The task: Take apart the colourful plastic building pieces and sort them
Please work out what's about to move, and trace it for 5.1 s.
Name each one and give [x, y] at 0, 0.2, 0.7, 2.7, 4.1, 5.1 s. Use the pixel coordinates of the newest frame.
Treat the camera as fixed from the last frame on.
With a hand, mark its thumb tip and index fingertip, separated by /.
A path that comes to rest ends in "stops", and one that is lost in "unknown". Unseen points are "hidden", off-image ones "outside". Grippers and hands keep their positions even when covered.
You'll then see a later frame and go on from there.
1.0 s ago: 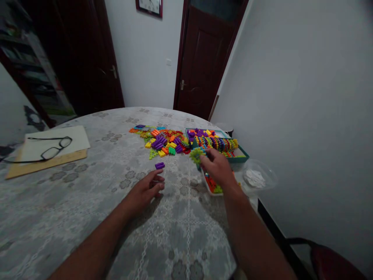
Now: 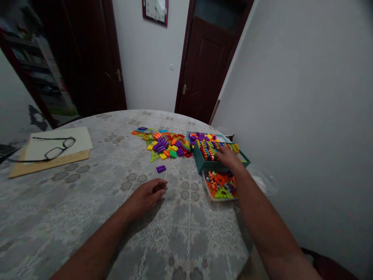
pile of colourful building pieces: [165, 144] [165, 144] [165, 144] [170, 150] [173, 160] [171, 160]
purple ribbed block: [161, 169] [161, 169] [161, 169] [161, 169] [161, 169] [175, 196]
yellow ribbed block: hidden hidden hidden hidden [156, 213] [165, 210]
left hand: [168, 191]/[169, 186] [168, 191]/[168, 187] [156, 182]/[161, 181] [162, 137]/[161, 138] [150, 161]/[154, 162] [164, 216]/[167, 204]
right hand: [218, 153]/[216, 155] [220, 153]/[218, 149] [167, 200]/[159, 190] unknown

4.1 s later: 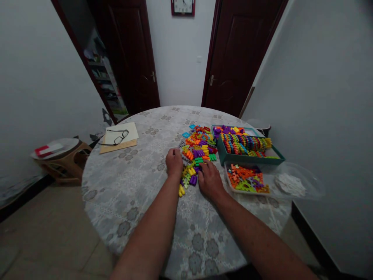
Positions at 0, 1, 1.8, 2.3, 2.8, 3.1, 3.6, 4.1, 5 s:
purple ribbed block: [194, 180] [197, 180] hidden hidden [209, 182] [210, 180] [209, 181] hidden hidden
yellow ribbed block: [181, 191] [188, 189] [189, 189] [192, 186] [204, 177] [208, 176] [208, 176] [230, 121] hidden
purple ribbed block: hidden hidden [182, 187] [180, 184] [192, 178] [203, 170] [203, 173] [226, 120] hidden
left hand: [177, 149]/[181, 150] [188, 194]/[190, 185] [185, 192]/[189, 184] [183, 189]/[185, 180] [193, 182]/[192, 179] [203, 171]/[200, 177] [182, 161]/[183, 155] [178, 160]/[179, 155] [180, 162]/[182, 159]
right hand: [200, 172]/[199, 165] [196, 181]/[196, 179] [188, 194]/[187, 188] [192, 191]/[187, 183] [202, 181]/[201, 175] [202, 179]/[202, 170] [200, 178]/[198, 168] [221, 123]/[224, 121] [198, 157]/[197, 151]

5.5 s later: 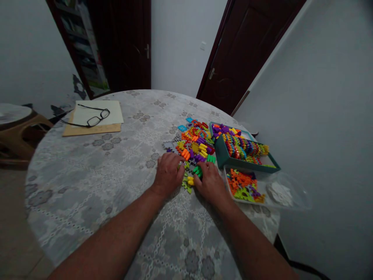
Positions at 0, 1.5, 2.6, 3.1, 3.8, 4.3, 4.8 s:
green ribbed block: [197, 171] [208, 178] hidden hidden [202, 183] [197, 186] [198, 185]
yellow ribbed block: [191, 180] [194, 176] [189, 165] [191, 167] [194, 166] [196, 166] [200, 168]
purple ribbed block: hidden [200, 187] hidden [196, 171] hidden hidden [203, 172]
orange ribbed block: hidden hidden [196, 176] [194, 177] [192, 170] [191, 174] [194, 175]
left hand: [181, 165]/[185, 162] [191, 179]/[194, 171] [188, 169]/[190, 164] [189, 171]/[191, 165] [188, 175]/[196, 162] stops
right hand: [196, 174]/[196, 165] [200, 179]/[199, 177] [194, 181]/[195, 176] [195, 180]/[196, 175] [196, 172]/[194, 170] stops

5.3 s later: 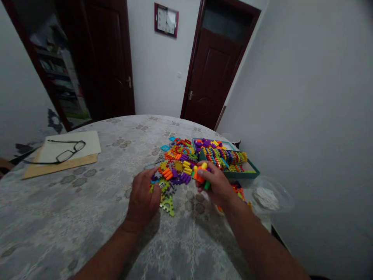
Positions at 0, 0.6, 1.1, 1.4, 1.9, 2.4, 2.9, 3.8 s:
lime green square piece: [163, 185] [163, 185] [163, 185] [163, 185] [163, 185] [163, 185] [171, 187] [167, 187]
left hand: [156, 184]/[159, 169] [150, 180]/[152, 174] [153, 182]/[152, 173] [158, 184]/[157, 175] [165, 186]/[163, 183] [163, 192]/[171, 181] [161, 182]/[164, 178] [172, 190]/[174, 181]

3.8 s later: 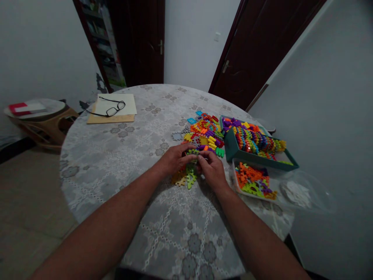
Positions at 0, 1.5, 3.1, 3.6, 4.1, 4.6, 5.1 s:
orange square frame piece: hidden [179, 164] [179, 164] [179, 164] [179, 164] [178, 160] [180, 154]
yellow square piece: [179, 179] [179, 179] [179, 179] [179, 179] [178, 171] [176, 164] [179, 167]
left hand: [196, 156]/[199, 150] [195, 161]/[195, 156] [180, 140]/[180, 142] [179, 139]/[179, 140] [175, 147]/[178, 143] [175, 152]/[181, 150] [179, 156]/[181, 159]

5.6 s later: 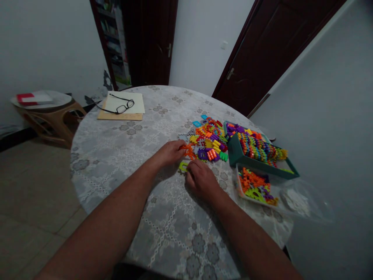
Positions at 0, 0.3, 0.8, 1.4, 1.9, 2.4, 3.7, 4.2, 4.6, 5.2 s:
orange square frame piece: [186, 148] [194, 156] [187, 147] [187, 147] [181, 145] [181, 144] [182, 144] [182, 146] [183, 144] [185, 146]
yellow square piece: [183, 166] [194, 161] [189, 149] [189, 149] [183, 147] [182, 146] [183, 146] [184, 147] stops
lime green triangle pieces: [199, 176] [199, 176] [200, 176] [201, 185] [201, 188] [200, 188] [254, 192] hidden hidden hidden
orange three-rib block: [212, 155] [212, 155] [212, 155] [212, 155] [212, 155] [212, 155] [212, 155] [211, 153] [213, 155] [229, 145]
left hand: [184, 152]/[186, 154] [191, 156]/[192, 162] [187, 150]/[187, 153] [187, 149]/[186, 152] [182, 147]/[182, 149] [183, 145]/[181, 147] [182, 146]/[180, 148] [182, 146]/[182, 149] [183, 147]/[183, 148] [186, 148]/[184, 150]
right hand: [189, 173]/[186, 173] [201, 160]/[197, 161] [206, 165]/[207, 167] [208, 176]/[205, 174] [215, 187]/[206, 184] [206, 198]/[203, 189] [267, 181]/[262, 175] [209, 156]/[210, 150] [214, 157]/[214, 148] [231, 150]/[229, 141]

